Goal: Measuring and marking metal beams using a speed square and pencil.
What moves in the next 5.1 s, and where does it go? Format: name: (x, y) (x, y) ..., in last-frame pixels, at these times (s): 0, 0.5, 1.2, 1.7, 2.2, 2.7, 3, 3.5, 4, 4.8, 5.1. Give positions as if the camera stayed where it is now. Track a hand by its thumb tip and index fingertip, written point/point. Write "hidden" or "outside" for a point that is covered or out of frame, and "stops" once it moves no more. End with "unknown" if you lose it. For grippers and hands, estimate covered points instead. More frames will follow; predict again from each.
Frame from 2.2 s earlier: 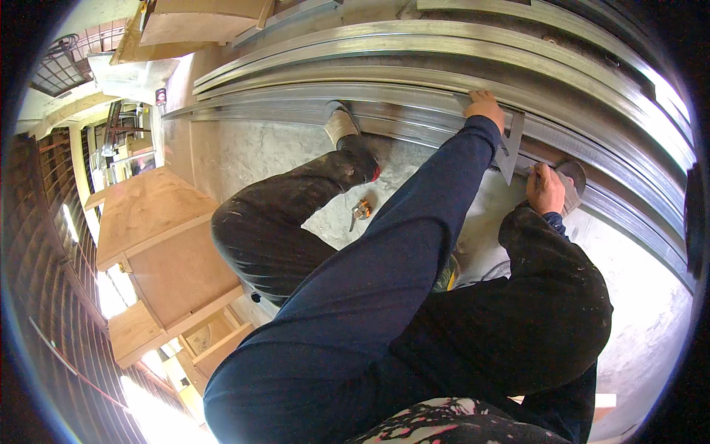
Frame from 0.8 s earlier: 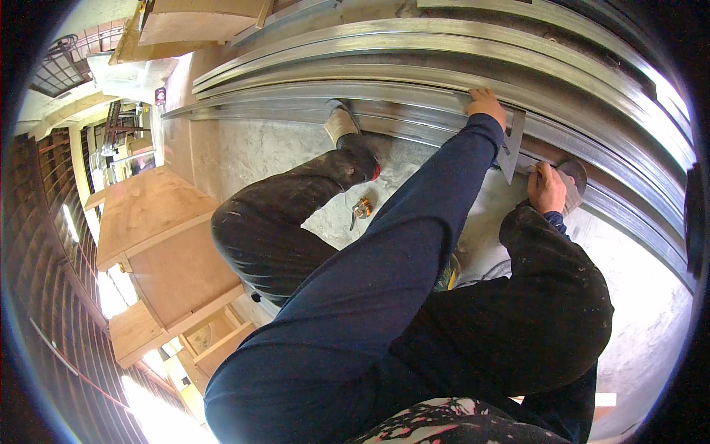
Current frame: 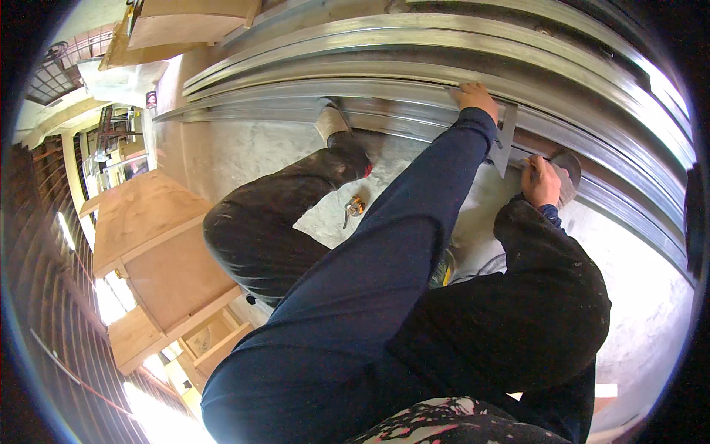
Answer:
metal speed square: (503, 139) (503, 136) (489, 132) (487, 131) (488, 133) (488, 133) (489, 132) (485, 132) stops
yellow pencil: (529, 161) (529, 160) (530, 162) (526, 161) (526, 138) (520, 121) (519, 114) (509, 148) (510, 153) (512, 161) (519, 140)
left hand: (489, 103)/(475, 80) (489, 107)/(473, 81) (468, 98)/(467, 95) (467, 96)/(470, 94) (471, 96)/(471, 91) (469, 96)/(472, 94) (470, 97)/(471, 95) (469, 95)/(470, 93) stops
right hand: (531, 163)/(535, 162) (530, 163)/(534, 160) (528, 170)/(531, 164) (528, 170)/(528, 162) (529, 152)/(528, 138) (521, 130)/(521, 119) (521, 125)/(520, 113) (516, 147)/(512, 138) (516, 156)/(513, 147) (517, 167)/(514, 157) (523, 147)/(522, 137)

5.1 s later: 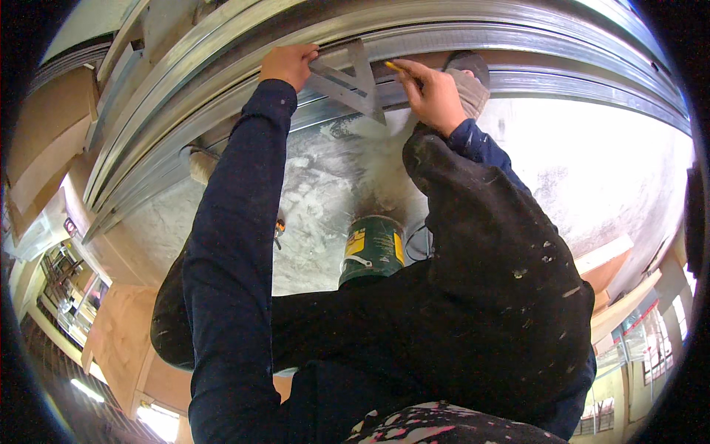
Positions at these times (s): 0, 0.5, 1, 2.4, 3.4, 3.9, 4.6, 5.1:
yellow pencil: (396, 69) (378, 62) (375, 56) (367, 44) (394, 105) (393, 98) (361, 43) (362, 43)
right hand: (404, 75)/(397, 64) (389, 69)/(380, 61) (387, 64)/(381, 56) (374, 53)/(367, 45) (401, 107)/(396, 104) (400, 101)/(392, 95) (370, 52)/(366, 49) (369, 54)/(365, 49)

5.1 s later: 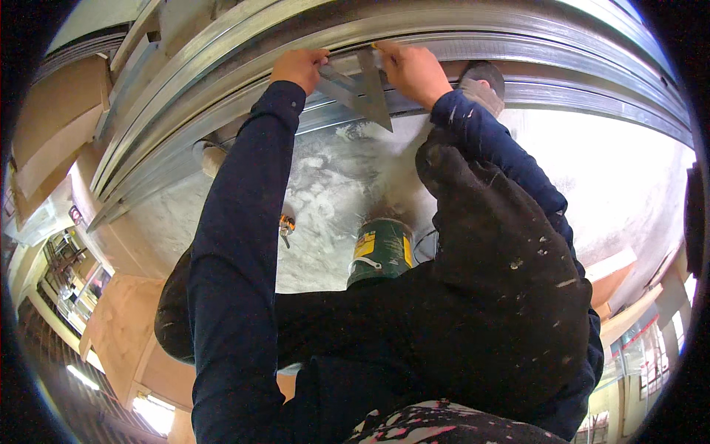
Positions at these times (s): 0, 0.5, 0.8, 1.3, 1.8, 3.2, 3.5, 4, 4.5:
metal speed square: (359, 88) (349, 90) stops
yellow pencil: (378, 47) (403, 120) (404, 121) (401, 120) (400, 118) (403, 122) (404, 114) (390, 82) (367, 48)
right hand: (385, 58)/(381, 53) (409, 122)/(407, 122) (409, 123)/(408, 123) (407, 120)/(406, 120) (408, 119)/(402, 117) (405, 117)/(406, 118) (410, 114)/(404, 113) (401, 86)/(392, 77) (375, 53)/(368, 44)

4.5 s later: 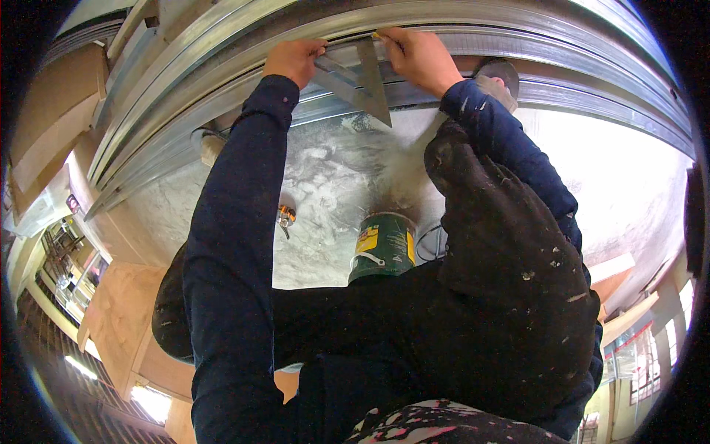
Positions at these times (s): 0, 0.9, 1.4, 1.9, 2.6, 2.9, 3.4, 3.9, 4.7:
metal speed square: (357, 79) (352, 78) (349, 79) (350, 81) (344, 83) (345, 83) (348, 82) (347, 83) (354, 77)
yellow pencil: (380, 37) (413, 116) (412, 116) (388, 49) (414, 120) (415, 117) (416, 116) (399, 79) (480, 104)
right hand: (389, 43)/(381, 32) (417, 116)/(416, 120) (421, 112)/(415, 112) (399, 55)/(391, 47) (423, 120)/(417, 117) (423, 119)/(416, 115) (422, 116)/(416, 113) (408, 82)/(399, 73) (493, 109)/(481, 103)

